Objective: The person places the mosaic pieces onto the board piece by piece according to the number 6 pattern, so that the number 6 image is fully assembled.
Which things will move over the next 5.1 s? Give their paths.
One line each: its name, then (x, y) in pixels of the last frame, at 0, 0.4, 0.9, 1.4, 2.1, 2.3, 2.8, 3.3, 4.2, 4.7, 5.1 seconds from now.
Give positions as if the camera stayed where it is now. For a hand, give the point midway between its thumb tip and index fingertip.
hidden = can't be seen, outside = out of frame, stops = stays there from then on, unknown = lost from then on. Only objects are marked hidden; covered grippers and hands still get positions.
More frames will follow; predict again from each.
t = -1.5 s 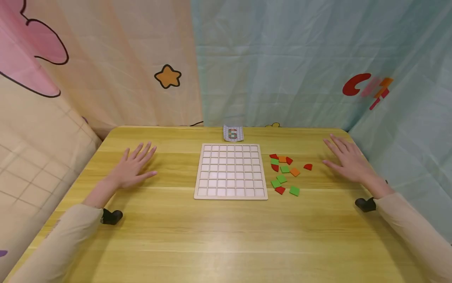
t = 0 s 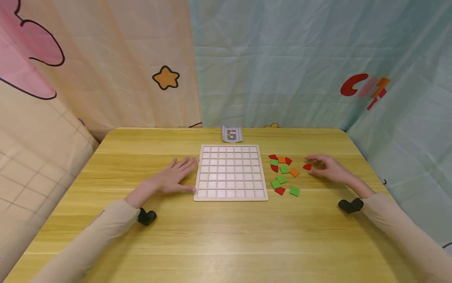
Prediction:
red quarter-circle tile: (307, 167) (307, 167) (307, 168) (307, 168) (306, 166) (303, 162) (293, 155) (278, 150) (256, 147) (247, 150) (242, 153)
right hand: (306, 166) (307, 167) (306, 168) (305, 169) (304, 167) (302, 164) (291, 157) (275, 152) (253, 150) (244, 151) (238, 155)

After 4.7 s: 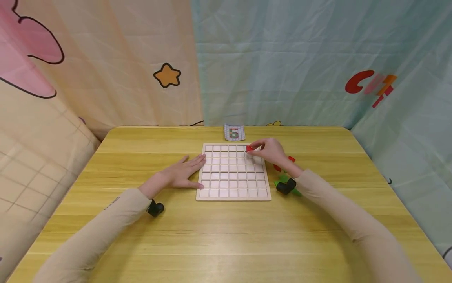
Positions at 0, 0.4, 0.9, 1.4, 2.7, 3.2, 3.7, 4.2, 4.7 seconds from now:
red quarter-circle tile: (250, 149) (244, 152) (240, 153) stops
right hand: (247, 150) (241, 154) (237, 154) (237, 155) (251, 148) (269, 148) (280, 153) (283, 158) (283, 160)

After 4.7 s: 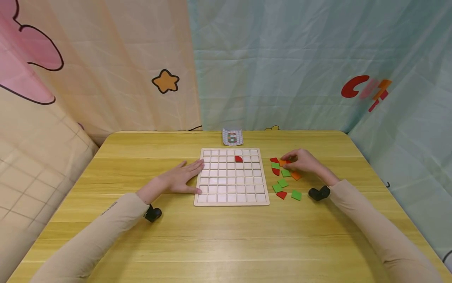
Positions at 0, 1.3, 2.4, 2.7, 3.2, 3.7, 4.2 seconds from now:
orange square tile: (283, 163) (277, 155) (251, 152) (244, 153) (235, 154) (231, 157) (230, 159)
right hand: (281, 164) (275, 156) (249, 153) (242, 153) (232, 155) (228, 158) (228, 159)

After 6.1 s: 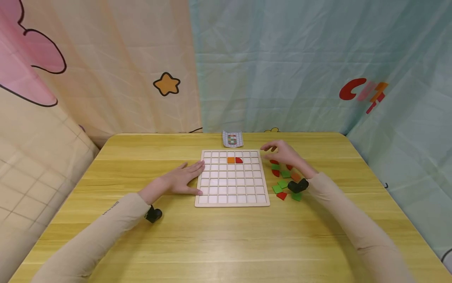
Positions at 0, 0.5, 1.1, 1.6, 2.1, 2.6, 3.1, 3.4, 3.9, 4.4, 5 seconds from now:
red quarter-circle tile: (289, 167) (289, 167) (289, 167) (289, 167) (290, 167) (289, 168) (290, 165) (286, 161) (274, 157) (259, 155) (241, 156)
right hand: (261, 154) (274, 157) (288, 161) (288, 165) (287, 166) (288, 168) (288, 167) (285, 162) (274, 158) (257, 157) (240, 157)

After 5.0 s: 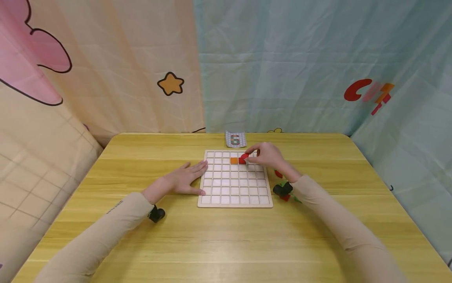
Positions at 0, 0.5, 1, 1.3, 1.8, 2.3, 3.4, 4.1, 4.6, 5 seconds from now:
red quarter-circle tile: (244, 156) (235, 157) (230, 158) (228, 159) stops
right hand: (243, 158) (233, 158) (227, 159) (226, 160) (224, 161) (224, 162) (236, 156) (265, 157) (280, 164) (288, 172)

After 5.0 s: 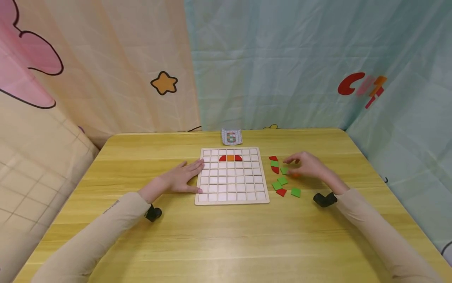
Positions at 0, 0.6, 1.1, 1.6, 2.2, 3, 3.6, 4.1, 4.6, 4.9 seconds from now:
green square tile: (285, 171) (285, 171) (285, 171) (281, 165) (269, 160) (244, 158) (228, 158) (223, 163) stops
right hand: (283, 168) (285, 172) (285, 172) (282, 167) (269, 163) (243, 160) (227, 161) (222, 165) stops

